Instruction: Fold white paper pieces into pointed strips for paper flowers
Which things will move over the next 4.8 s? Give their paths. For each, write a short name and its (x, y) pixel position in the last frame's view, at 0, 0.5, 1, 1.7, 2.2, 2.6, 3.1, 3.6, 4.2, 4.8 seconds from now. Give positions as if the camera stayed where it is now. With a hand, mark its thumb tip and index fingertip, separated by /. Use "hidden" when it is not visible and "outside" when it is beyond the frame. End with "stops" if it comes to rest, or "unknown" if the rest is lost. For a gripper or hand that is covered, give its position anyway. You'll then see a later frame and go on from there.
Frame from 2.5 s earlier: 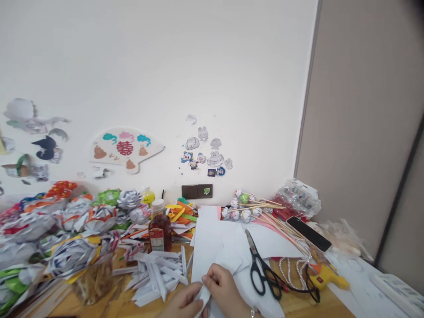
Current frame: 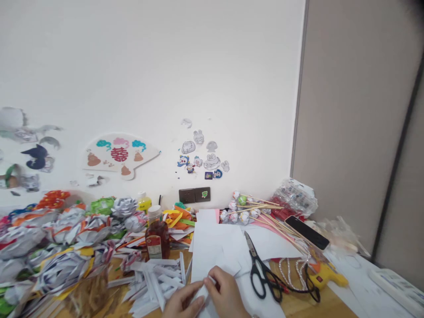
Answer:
left hand: (206, 297)/(210, 284) (203, 288)/(205, 281) (204, 291)/(206, 282) (204, 299)/(207, 284) (204, 298)/(207, 285) (204, 299)/(208, 286) (204, 291)/(206, 284) (205, 291)/(207, 287) (205, 294)/(205, 288) (205, 291)/(204, 297)
right hand: (207, 277)/(209, 287) (209, 276)/(205, 271) (209, 278)/(205, 273) (209, 278)/(210, 281) (208, 276)/(209, 284) (207, 280)/(209, 285) (206, 282)/(206, 284) (206, 280)/(206, 288) (207, 276)/(211, 290) (207, 276)/(211, 290)

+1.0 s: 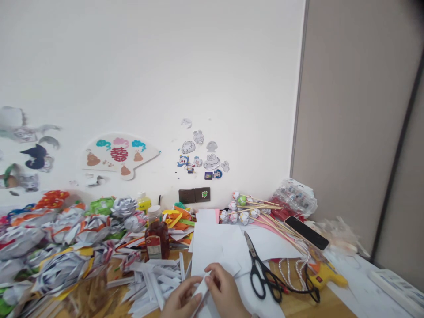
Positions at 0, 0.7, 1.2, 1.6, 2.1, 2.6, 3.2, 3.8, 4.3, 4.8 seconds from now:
left hand: (203, 291)/(206, 282) (204, 299)/(207, 284) (203, 299)/(207, 286) (203, 299)/(208, 286) (204, 291)/(206, 285) (205, 291)/(206, 287) (205, 294)/(204, 288) (205, 291)/(204, 297) (205, 292)/(206, 297) (205, 293)/(203, 301)
right hand: (208, 279)/(205, 274) (209, 279)/(209, 282) (207, 277)/(209, 284) (207, 281)/(209, 286) (205, 282)/(206, 284) (206, 281)/(205, 289) (207, 276)/(210, 290) (206, 277)/(211, 290) (207, 276)/(213, 290) (206, 277)/(209, 290)

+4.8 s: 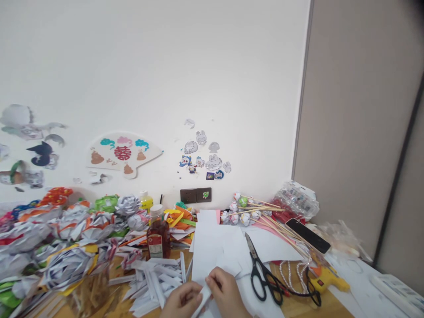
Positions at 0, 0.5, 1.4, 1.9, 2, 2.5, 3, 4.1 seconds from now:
left hand: (206, 292)/(204, 301) (205, 295)/(208, 289) (205, 294)/(207, 287) (202, 290)/(205, 284) (202, 290)/(205, 284) (204, 290)/(206, 288) (204, 289)/(200, 306) (205, 288)/(198, 303)
right hand: (207, 277)/(210, 290) (208, 275)/(214, 291) (208, 273)/(212, 287) (210, 274)/(211, 280) (210, 274)/(212, 280) (211, 274)/(212, 282) (209, 278)/(210, 285) (208, 287)/(208, 288)

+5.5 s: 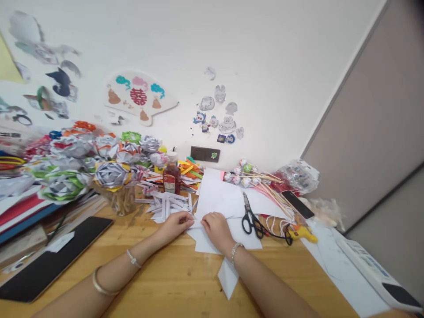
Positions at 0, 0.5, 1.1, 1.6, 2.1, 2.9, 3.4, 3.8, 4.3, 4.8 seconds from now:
right hand: (203, 221)/(202, 225) (202, 221)/(202, 225) (203, 221)/(203, 224) (200, 222)/(202, 224) (201, 221)/(203, 224) (201, 221)/(200, 226) (201, 222)/(201, 225) (197, 227)/(199, 230) stops

